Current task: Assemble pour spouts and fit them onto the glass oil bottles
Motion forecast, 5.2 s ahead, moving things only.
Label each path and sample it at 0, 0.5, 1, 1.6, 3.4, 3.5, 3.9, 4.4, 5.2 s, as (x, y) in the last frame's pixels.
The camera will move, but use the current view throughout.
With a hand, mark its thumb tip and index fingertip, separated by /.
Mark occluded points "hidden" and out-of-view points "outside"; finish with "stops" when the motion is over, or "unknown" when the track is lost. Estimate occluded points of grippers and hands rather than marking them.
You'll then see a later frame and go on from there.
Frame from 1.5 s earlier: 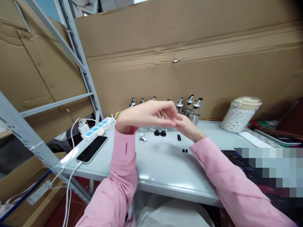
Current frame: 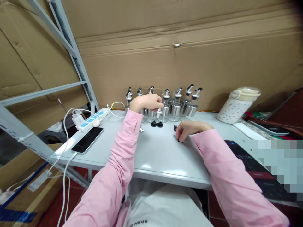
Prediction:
silver pour spout body: (159, 113) (162, 117) (165, 120) (170, 119) (170, 113) (170, 113) (169, 114) (170, 114) (175, 105)
small black spout cap: (178, 140) (175, 129) (170, 115) (173, 112) (173, 108) (173, 108) (173, 108) (173, 108) hidden
round black spout stopper: (153, 124) (153, 124) (153, 124) (153, 124) (153, 124) (153, 124) (153, 124) (155, 125) (170, 106)
left hand: (160, 107)/(157, 110) (161, 112)/(159, 114) (165, 116)/(163, 119) (170, 115)/(167, 118) (153, 125)/(156, 122) (153, 125)/(155, 123) (152, 123)/(155, 122) (155, 124)/(155, 124) (165, 106)/(166, 105)
right hand: (183, 142)/(180, 140) (171, 115)/(168, 114) (170, 113)/(173, 117) (172, 107)/(166, 120) (172, 105)/(171, 112) (172, 106)/(169, 112) (172, 105)/(171, 112) (172, 106)/(172, 111) (178, 104)/(179, 106)

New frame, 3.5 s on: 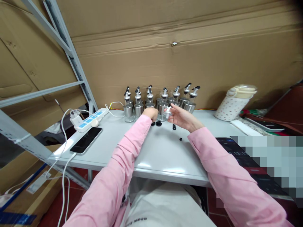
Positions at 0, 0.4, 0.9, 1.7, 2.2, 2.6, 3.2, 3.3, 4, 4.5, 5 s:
silver pour spout body: (168, 112) (167, 112) (168, 112) (173, 104) (171, 104) (174, 105) (170, 107) (170, 107) (165, 109) stops
round black spout stopper: (153, 124) (153, 124) (153, 124) (167, 105) (168, 102) (173, 100) (170, 104) (170, 105) (166, 111) stops
left hand: (151, 124)/(153, 122) (150, 122)/(153, 121) (153, 123)/(154, 123) (163, 105)/(163, 104) (163, 101)/(163, 100) (170, 99)/(170, 97) (170, 104)/(170, 104) (169, 105)/(168, 104) (169, 109)/(165, 106) stops
right hand: (170, 105)/(167, 110) (170, 104)/(169, 110) (170, 104)/(170, 110) (176, 103)/(177, 104) (172, 107)/(172, 102) (173, 106)/(175, 102) (170, 108)/(170, 105) (170, 107)/(169, 105) (168, 111)/(168, 109) stops

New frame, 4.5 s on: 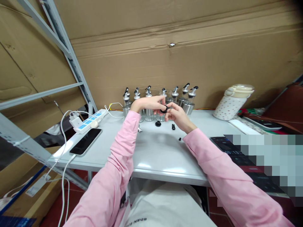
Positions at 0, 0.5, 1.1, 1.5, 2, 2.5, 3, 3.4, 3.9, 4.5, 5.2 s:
silver pour spout body: (164, 108) (165, 108) (167, 105) (165, 104) (166, 102) (163, 102) (160, 110) (160, 111) (159, 115) (162, 115) (162, 114)
round black spout stopper: (164, 110) (165, 109) (167, 107) (165, 106) (166, 104) (163, 104) (157, 112) (157, 113) (158, 117) (160, 119) (161, 118)
black spout lever: (174, 127) (174, 127) (174, 127) (174, 127) (174, 127) (174, 127) (175, 128) (176, 128) (177, 129) (166, 107) (165, 106)
left hand: (166, 111)/(164, 107) (167, 110)/(164, 106) (168, 108)/(168, 104) (164, 109)/(165, 102) (166, 108)/(168, 101) (161, 108)/(166, 105) (164, 110)/(162, 108) (163, 112)/(163, 108) (162, 112)/(162, 110) (163, 112)/(167, 105) (163, 111)/(166, 106)
right hand: (166, 112)/(167, 109) (166, 111)/(168, 108) (169, 110)/(171, 107) (166, 110)/(169, 104) (166, 109)/(171, 104) (170, 119)/(167, 117) (180, 130)/(173, 129) (182, 129)/(175, 129) (181, 130)/(177, 130) (166, 110)/(167, 110) (167, 108)/(164, 107)

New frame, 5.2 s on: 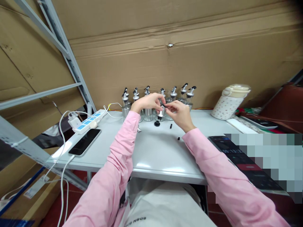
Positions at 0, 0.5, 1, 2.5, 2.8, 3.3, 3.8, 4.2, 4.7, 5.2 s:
silver pour spout body: (161, 113) (160, 113) (162, 111) (170, 110) stops
round black spout stopper: (160, 118) (160, 117) (160, 116) (174, 110) (175, 110) hidden hidden hidden hidden hidden
left hand: (162, 111)/(165, 106) (162, 110)/(164, 106) (163, 108)/(163, 105) (167, 108)/(165, 109) (168, 108)/(163, 109) (169, 108)/(164, 109) (171, 110)/(163, 110) (173, 110)/(162, 109) (170, 112)/(162, 110) (167, 110)/(161, 112)
right hand: (166, 108)/(163, 107) (164, 109)/(161, 108) (165, 109)/(163, 108) (165, 110)/(171, 102) (163, 110)/(172, 101) (163, 110)/(172, 101) (163, 110)/(172, 102) (164, 110)/(172, 102) (163, 111)/(170, 104) (163, 112)/(168, 106)

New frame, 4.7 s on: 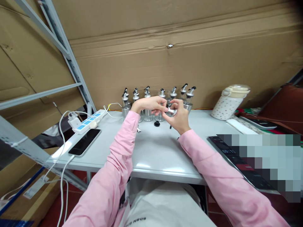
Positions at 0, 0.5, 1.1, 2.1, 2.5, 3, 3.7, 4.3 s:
silver pour spout body: (171, 112) (170, 112) (171, 113) (172, 114) (172, 114) (180, 108) (192, 103) (183, 107)
glass oil bottle with steel sleeve: hidden hidden hidden hidden hidden hidden (158, 91) (161, 130)
left hand: (170, 112)/(162, 110) (167, 110)/(161, 112) (169, 112)/(162, 113) (149, 91)/(148, 95) (141, 83)/(142, 78) (158, 90)/(160, 91) (159, 74)/(159, 74) (167, 101)/(162, 106)
right hand: (163, 112)/(170, 105) (163, 112)/(168, 106) (163, 112)/(168, 110) (165, 113)/(172, 114) (165, 114)/(171, 114) (172, 108)/(177, 109) (184, 98)/(187, 100) (189, 96)/(188, 102)

